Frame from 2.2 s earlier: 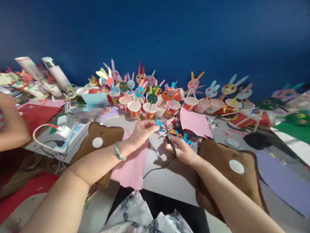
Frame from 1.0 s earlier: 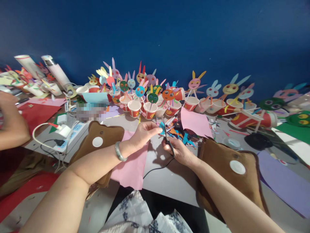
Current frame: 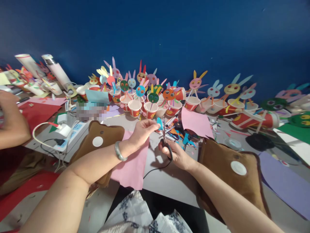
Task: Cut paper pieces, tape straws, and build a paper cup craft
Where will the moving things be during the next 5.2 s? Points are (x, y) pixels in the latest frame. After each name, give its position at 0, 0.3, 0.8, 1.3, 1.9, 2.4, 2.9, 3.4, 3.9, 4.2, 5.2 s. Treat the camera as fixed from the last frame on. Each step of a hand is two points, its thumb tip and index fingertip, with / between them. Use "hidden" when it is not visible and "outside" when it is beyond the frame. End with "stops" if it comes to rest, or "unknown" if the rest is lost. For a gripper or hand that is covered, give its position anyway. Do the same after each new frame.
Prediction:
black-handled scissors: (164, 140) (164, 140) (164, 140) (164, 140) (164, 139) (163, 139) (165, 138) (183, 134) (181, 138) (179, 135) (177, 135)
small blue paper piece: (160, 123) (160, 123) (160, 123) (159, 123) (159, 122) (159, 122) (159, 122) (170, 145) (168, 155) (168, 148) (164, 130)
left hand: (161, 124)/(158, 127) (161, 124)/(158, 127) (160, 123)/(158, 127) (160, 123)/(158, 127) (160, 124)/(158, 127) (160, 123)/(158, 126) (160, 123)/(158, 126) (172, 145)/(167, 147) (173, 155)/(166, 155) (172, 148)/(169, 150) (166, 130)/(162, 133)
right hand: (162, 147)/(162, 151) (162, 147)/(162, 151) (161, 147)/(163, 151) (161, 146)/(164, 153) (161, 145)/(164, 153) (161, 145)/(164, 154) (159, 143)/(164, 154) (170, 145)/(164, 141) (171, 152)/(168, 150) (168, 147)/(170, 146) (169, 141)/(164, 143)

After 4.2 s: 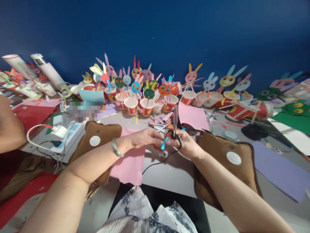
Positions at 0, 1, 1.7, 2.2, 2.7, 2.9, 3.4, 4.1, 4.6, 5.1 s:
black-handled scissors: (175, 130) (173, 129) (173, 129) (178, 127) (178, 128) (179, 126) (161, 136) stops
small blue paper piece: (165, 143) (160, 126) (160, 126) (163, 135) (164, 138) (161, 129) (157, 120) stops
left hand: (169, 143)/(166, 145) (162, 125)/(158, 128) (163, 127)/(157, 129) (162, 137)/(160, 137) (167, 140)/(161, 139) (163, 131)/(158, 132) (159, 121)/(155, 124) (159, 122)/(155, 125) (158, 121)/(155, 124) (158, 120)/(154, 123)
right hand: (165, 142)/(167, 141) (166, 136)/(161, 138) (160, 136)/(164, 138) (163, 134)/(165, 136) (164, 133)/(166, 135) (166, 128)/(167, 136) (156, 144)/(156, 147) (156, 144)/(158, 148) (156, 142)/(160, 149) (155, 140)/(162, 149)

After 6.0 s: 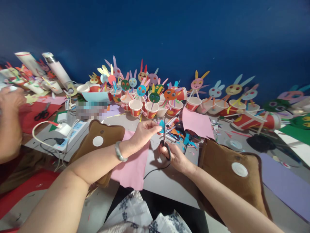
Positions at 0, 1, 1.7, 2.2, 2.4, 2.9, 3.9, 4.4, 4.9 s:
black-handled scissors: (165, 140) (165, 140) (172, 137) (171, 137) (176, 133) (171, 139) (169, 138) (170, 138) (172, 139)
right hand: (161, 146)/(164, 153) (161, 145)/(163, 156) (169, 146)/(170, 150) (168, 145)/(171, 149) (173, 138)/(173, 148) (165, 147)/(171, 149) (165, 146)/(170, 150) (165, 145)/(171, 151) (168, 146)/(177, 150)

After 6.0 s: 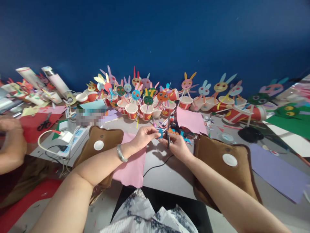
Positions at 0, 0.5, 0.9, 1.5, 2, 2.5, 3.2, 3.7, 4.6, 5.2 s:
black-handled scissors: (168, 135) (166, 137) (167, 135) (167, 133) (168, 131) (165, 129) (172, 153) (171, 156) (170, 160) (170, 156)
small blue paper piece: (161, 133) (160, 136) (155, 130) (153, 134) (151, 134) (138, 140) (132, 140) stops
wrinkled pink paper sheet: (132, 164) (132, 164) (132, 164) (132, 164) (132, 164) (125, 161) (123, 161) stops
left hand: (164, 133)/(158, 135) (161, 137)/(159, 137) (155, 131)/(152, 133) (152, 135)/(151, 136) (149, 138)/(149, 138) (135, 140)/(137, 140) (128, 142)/(128, 142) (129, 139)/(131, 140) stops
right hand: (158, 138)/(162, 141) (160, 140)/(164, 144) (162, 140)/(166, 143) (162, 138)/(168, 141) (161, 134)/(169, 140) (160, 133)/(166, 139) (175, 156)/(184, 159) (176, 162)/(182, 163) (176, 165)/(181, 164) (176, 162)/(177, 156)

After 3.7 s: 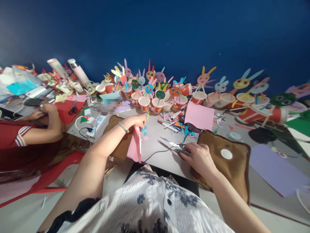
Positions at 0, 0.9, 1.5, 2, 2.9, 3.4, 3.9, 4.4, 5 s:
brown hot water bag: (114, 129) (114, 129) (114, 129) (114, 129) (119, 138) (115, 136) (116, 133) (113, 132) (116, 132)
left hand: (141, 129)/(142, 129) (141, 128)/(143, 128) (141, 127)/(142, 128) (134, 128)/(140, 128) (122, 130)/(122, 124) (122, 133)/(123, 132) (117, 128)/(117, 125) (110, 128)/(110, 122) (112, 129)/(112, 122)
right hand: (180, 151)/(185, 153) (180, 153)/(184, 153) (180, 151)/(182, 147) (180, 152)/(184, 148) (180, 152)/(184, 148) (180, 152)/(183, 149) (182, 152)/(186, 155) (141, 145)/(141, 144) (131, 133)/(131, 132)

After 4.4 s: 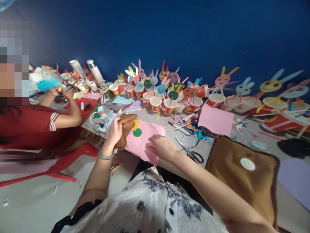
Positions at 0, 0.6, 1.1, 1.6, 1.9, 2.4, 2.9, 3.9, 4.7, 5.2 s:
brown hot water bag: (124, 129) (126, 129) (125, 133) (127, 135) (127, 133) stops
green paper circle: (137, 133) (137, 132) (169, 133) (169, 141) stops
smooth pink paper sheet: (216, 120) (216, 120) (216, 120) (216, 120) (216, 120) (221, 120) (216, 121) (219, 118) outside outside
left hand: (120, 125)/(121, 119) (122, 126)/(122, 119) (132, 130)/(131, 124) (137, 132)/(132, 128) (164, 133)/(162, 132) (178, 124)/(174, 128) stops
right hand: (150, 144)/(150, 143) (140, 132)/(140, 131) (174, 131)/(173, 130) (178, 143)/(178, 140) (203, 139)/(204, 136) (226, 122)/(233, 126) (216, 127)/(232, 125) (213, 133)/(212, 129) outside (280, 183)/(282, 178)

